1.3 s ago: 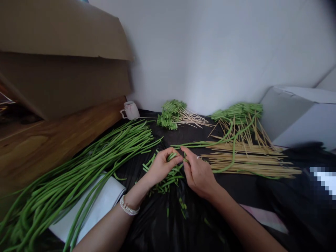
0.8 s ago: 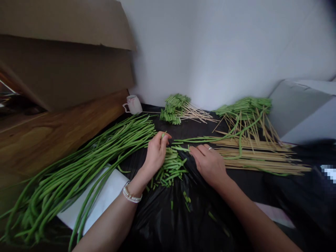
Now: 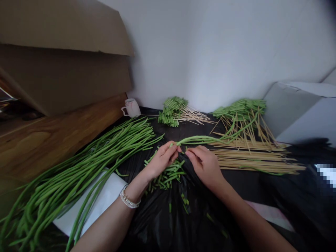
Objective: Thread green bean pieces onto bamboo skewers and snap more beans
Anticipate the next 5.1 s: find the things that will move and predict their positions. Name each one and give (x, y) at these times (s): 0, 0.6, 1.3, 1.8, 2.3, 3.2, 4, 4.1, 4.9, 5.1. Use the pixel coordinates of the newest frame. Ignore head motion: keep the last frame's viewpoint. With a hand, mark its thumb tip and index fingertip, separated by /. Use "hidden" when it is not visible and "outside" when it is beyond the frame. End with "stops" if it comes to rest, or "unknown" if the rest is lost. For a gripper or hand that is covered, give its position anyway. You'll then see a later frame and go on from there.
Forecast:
long green bean: (211, 139) (229, 173) (232, 175) (239, 169) (238, 169) (219, 156) (213, 148) (212, 147) (216, 144) (221, 149)
left hand: (177, 146)/(180, 153) (176, 150)/(175, 157) (183, 150)/(179, 157) (175, 143)/(177, 147) (189, 162)/(182, 162) (173, 140)/(171, 149) (185, 158)/(182, 165) (186, 160)/(183, 167) (183, 153)/(179, 155) (179, 148)/(176, 153)
right hand: (189, 153)/(186, 152) (184, 161)/(181, 158) (186, 152)/(186, 158) (193, 148)/(193, 149) (188, 151)/(190, 154) (185, 153)/(187, 156) (191, 150)/(194, 152) (194, 148)/(195, 149) (191, 150)/(188, 148) (189, 152)/(185, 148)

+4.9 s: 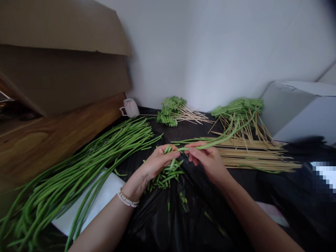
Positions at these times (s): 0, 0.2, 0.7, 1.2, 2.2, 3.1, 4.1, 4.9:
long green bean: (214, 143) (218, 148) (225, 161) (216, 147) (215, 148) (210, 147) (210, 141) (195, 148)
handful of green bean pieces: (167, 150) (167, 149) (167, 149) (170, 152) (171, 153) (170, 149) (158, 155) (170, 155)
left hand: (182, 153)/(177, 155) (178, 148)/(174, 152) (173, 143)/(167, 151) (181, 152)/(182, 155) (184, 157)/(180, 160) (179, 151)/(176, 156) (168, 147)/(164, 153) (182, 155)/(181, 163)
right hand: (189, 149)/(186, 148) (187, 152)/(183, 147) (180, 159)/(176, 147) (192, 145)/(189, 146) (185, 152)/(187, 157) (191, 148)/(189, 146) (202, 138)/(199, 152) (197, 143)/(193, 148)

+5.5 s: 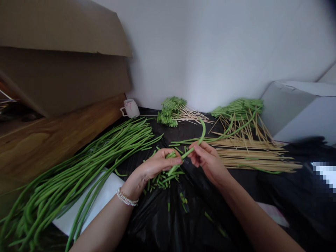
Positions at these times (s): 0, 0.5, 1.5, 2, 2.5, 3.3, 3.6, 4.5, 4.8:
long green bean: (197, 145) (200, 156) (194, 148) (193, 151) (191, 153) (192, 150) (187, 154) (196, 144) (186, 157)
handful of green bean pieces: (171, 155) (166, 149) (167, 150) (161, 152) (170, 156) (168, 150) (166, 149) (160, 152) (166, 159)
left hand: (183, 161)/(180, 162) (174, 144)/(171, 150) (175, 148)/(176, 154) (168, 141)/(170, 146) (183, 161)/(182, 164) (178, 149)/(176, 153) (174, 144)/(172, 148) (168, 143)/(171, 137) (177, 148)/(180, 152)
right hand: (194, 145)/(190, 148) (183, 155)/(182, 152) (191, 147)/(191, 152) (187, 152)/(186, 154) (191, 148)/(189, 151) (187, 151)/(186, 150) (182, 155)/(177, 149) (199, 142)/(195, 145) (187, 153)/(184, 155)

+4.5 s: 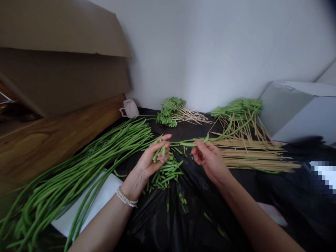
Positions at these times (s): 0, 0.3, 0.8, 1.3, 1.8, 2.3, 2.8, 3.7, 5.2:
long green bean: (195, 144) (185, 157) (186, 161) (183, 151) (176, 155) hidden hidden hidden hidden
handful of green bean pieces: (160, 152) (165, 160) (172, 161) (169, 158) (156, 149) (162, 149) (159, 145) hidden hidden
left hand: (167, 143)/(171, 137) (176, 149)/(179, 153) (184, 167)/(182, 170) (181, 153)/(178, 155) (163, 137)/(163, 140) (173, 144)/(171, 148) (170, 144)/(168, 145) (173, 148)/(174, 144) (167, 141)/(169, 146)
right hand: (198, 142)/(194, 146) (186, 153)/(184, 156) (187, 153)/(187, 156) (188, 150)/(189, 152) (180, 157)/(179, 157) (185, 151)/(181, 151) (199, 150)/(196, 142) (194, 148)/(193, 147) (189, 150)/(191, 155)

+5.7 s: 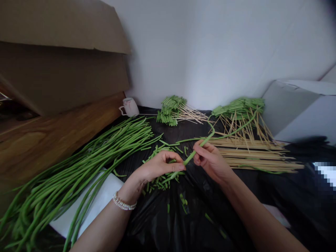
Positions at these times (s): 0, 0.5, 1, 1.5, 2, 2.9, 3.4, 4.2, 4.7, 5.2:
long green bean: (204, 143) (207, 146) (205, 148) (202, 147) (202, 145) (208, 145) (202, 147) (205, 149) (206, 150) (201, 149)
left hand: (186, 168)/(184, 170) (180, 153)/(179, 156) (164, 142)/(158, 150) (188, 169)/(183, 169) (186, 164)/(182, 164) (166, 148)/(160, 154) (187, 165)/(184, 168) (178, 149)/(176, 151) (164, 143)/(157, 150) (188, 166)/(185, 172)
right hand: (195, 147)/(195, 148) (195, 149)/(194, 150) (191, 152)/(189, 155) (193, 149)/(191, 150) (194, 148)/(194, 151) (196, 147)/(197, 154) (186, 158)/(187, 162) (192, 151)/(189, 150) (194, 151)/(196, 156) (188, 156)/(188, 159)

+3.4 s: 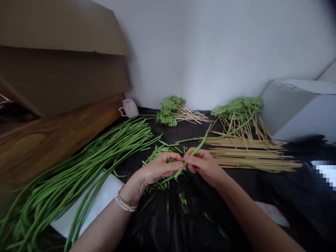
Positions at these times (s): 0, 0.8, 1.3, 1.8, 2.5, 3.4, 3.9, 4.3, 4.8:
long green bean: (200, 147) (203, 148) (204, 149) (199, 148) (200, 149) (203, 139) (204, 150) (192, 151) (192, 151)
left hand: (185, 165)/(182, 168) (176, 149)/(175, 151) (162, 143)/(156, 150) (186, 166)/(183, 172) (162, 141)/(159, 146) (183, 163)/(184, 173) (148, 134)/(145, 138) (156, 134)/(157, 133) (174, 143)/(174, 147)
right hand: (184, 158)/(186, 162) (190, 150)/(187, 150) (193, 151)/(194, 155) (186, 156)/(186, 158) (188, 152)/(189, 155) (190, 151)/(191, 152) (182, 158)/(178, 160) (173, 175)/(171, 178) (178, 171)/(179, 171)

